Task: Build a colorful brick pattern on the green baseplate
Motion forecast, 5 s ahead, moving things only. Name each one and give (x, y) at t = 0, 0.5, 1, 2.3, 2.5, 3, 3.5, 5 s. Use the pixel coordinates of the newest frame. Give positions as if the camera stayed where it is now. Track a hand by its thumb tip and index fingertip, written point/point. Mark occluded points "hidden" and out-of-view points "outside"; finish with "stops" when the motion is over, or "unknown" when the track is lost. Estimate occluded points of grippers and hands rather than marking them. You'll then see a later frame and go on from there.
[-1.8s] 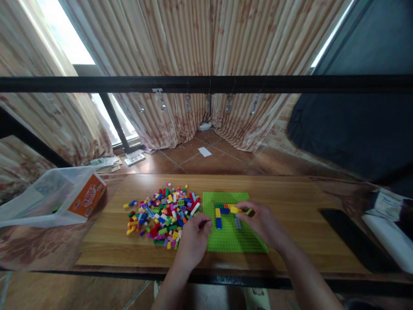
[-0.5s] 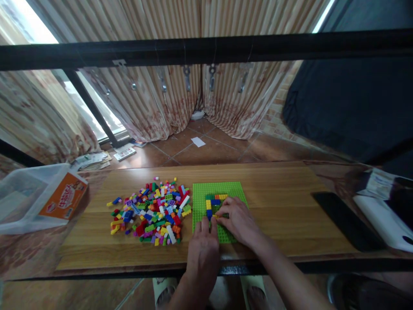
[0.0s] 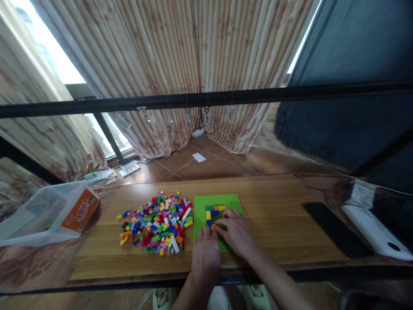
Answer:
orange brick: (179, 240) (179, 240) (179, 240) (179, 240) (179, 241) (181, 238) (203, 228) (184, 241)
left hand: (208, 239)/(213, 229) (212, 241)/(217, 226) (212, 242)/(218, 226) (153, 216)/(155, 214) (153, 217)/(155, 213) (154, 217)/(155, 213) (172, 216)/(175, 215) (126, 218)/(132, 216)
right hand: (217, 228)/(215, 225) (229, 221)/(227, 221) (230, 218)/(229, 218) (183, 240)/(179, 240) (181, 246)/(178, 244) (183, 238)/(181, 241) (206, 230)/(201, 225) (174, 225)/(168, 221)

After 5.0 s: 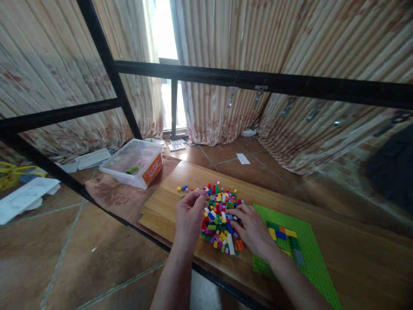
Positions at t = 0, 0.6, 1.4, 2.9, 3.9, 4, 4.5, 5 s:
lime green rectangular brick: (212, 227) (213, 228) (225, 207) hidden hidden hidden hidden hidden
left hand: (207, 196)/(210, 195) (188, 191)/(189, 188) (176, 189)/(177, 187) (285, 257)/(285, 252) (284, 266)/(290, 256) (285, 266)/(289, 256) (293, 268)/(296, 260) (244, 223)/(242, 222)
right hand: (232, 221)/(226, 213) (211, 231)/(208, 226) (220, 207)/(219, 205) (301, 259)/(294, 252) (303, 257)/(293, 256) (301, 256)/(291, 255) (303, 263)/(294, 256) (308, 252)/(301, 255)

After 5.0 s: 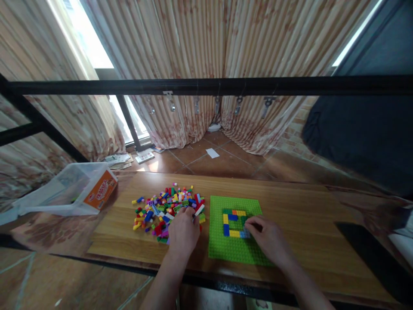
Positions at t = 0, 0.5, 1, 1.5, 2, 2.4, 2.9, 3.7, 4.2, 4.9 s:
small lime green brick: hidden hidden hidden (221, 219) (232, 221) (268, 210) (250, 216) (235, 222) (234, 222) (230, 221)
left hand: (195, 217)/(195, 217) (198, 222)/(202, 212) (197, 221)/(201, 215) (224, 222)/(225, 219) (234, 220)/(234, 218) (224, 214)/(220, 210) (226, 217)/(223, 214) (223, 224)/(224, 220) (223, 234)/(226, 226) (225, 236)/(227, 227)
right hand: (247, 224)/(245, 228) (242, 223)/(241, 227) (242, 222)/(239, 226) (230, 229)/(226, 219) (231, 230)/(225, 217) (268, 211)/(265, 204) (252, 221)/(246, 210) (238, 225)/(232, 221) (240, 219)/(235, 222) (235, 222)/(231, 222)

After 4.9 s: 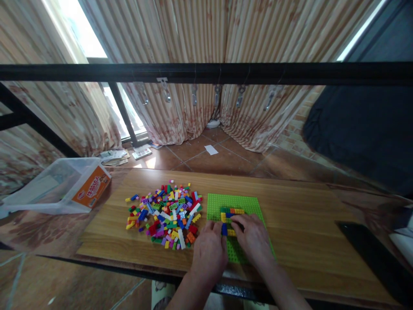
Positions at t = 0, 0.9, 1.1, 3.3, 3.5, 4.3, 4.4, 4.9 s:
small red brick: hidden hidden hidden hidden hidden (194, 229) (200, 227) (237, 221)
right hand: (233, 222)/(229, 222) (237, 232)/(229, 224) (239, 233)/(229, 224) (193, 233)/(186, 232) (192, 232)/(185, 233) (198, 231)/(193, 232) (205, 229)/(201, 230) (241, 223)/(236, 222)

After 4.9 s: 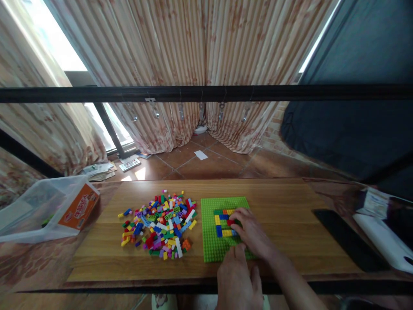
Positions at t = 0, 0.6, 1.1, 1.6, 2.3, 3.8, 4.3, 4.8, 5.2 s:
left hand: (251, 270)/(247, 248) (239, 253)/(228, 232) (237, 253)/(227, 229) (238, 253)/(228, 228) (237, 249)/(231, 222) unknown
right hand: (234, 223)/(230, 223) (233, 223)/(228, 222) (233, 223)/(230, 225) (236, 220)/(230, 219) (235, 219)/(238, 223) (196, 222)/(196, 223) (184, 213)/(186, 214) (189, 214)/(189, 217) (208, 219)/(205, 219)

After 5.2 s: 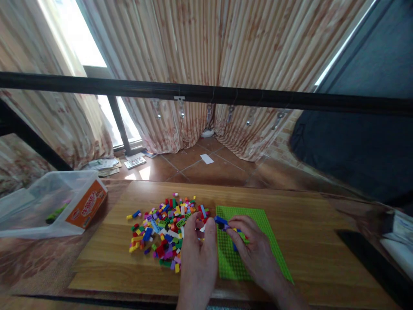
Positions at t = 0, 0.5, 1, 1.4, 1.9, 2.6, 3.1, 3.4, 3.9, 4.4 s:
dark blue brick: (221, 221) (233, 231) (236, 240) (234, 238) (223, 231) (217, 231) (215, 231) (216, 231) (222, 237) (230, 242)
tiny lavender brick: (226, 227) (234, 233) (243, 240) (247, 232) (249, 224) (248, 227) (248, 229) (248, 229) (248, 229) hidden
left hand: (213, 220)/(209, 219) (243, 234)/(240, 233) (242, 236)/(236, 236) (237, 235)/(234, 234) (235, 232)/(228, 229) (231, 229)/(226, 227) (230, 229)/(224, 227) (230, 227)/(224, 227) (217, 227)/(228, 235) (228, 230)/(237, 246)
right hand: (230, 231)/(226, 230) (238, 238)/(234, 235) (239, 244)/(237, 242) (251, 232)/(245, 227) (251, 228)/(248, 229) (248, 229)/(246, 227) (250, 226)/(249, 222) (248, 226)/(249, 225) (249, 224)/(249, 223) (231, 242)/(228, 243)

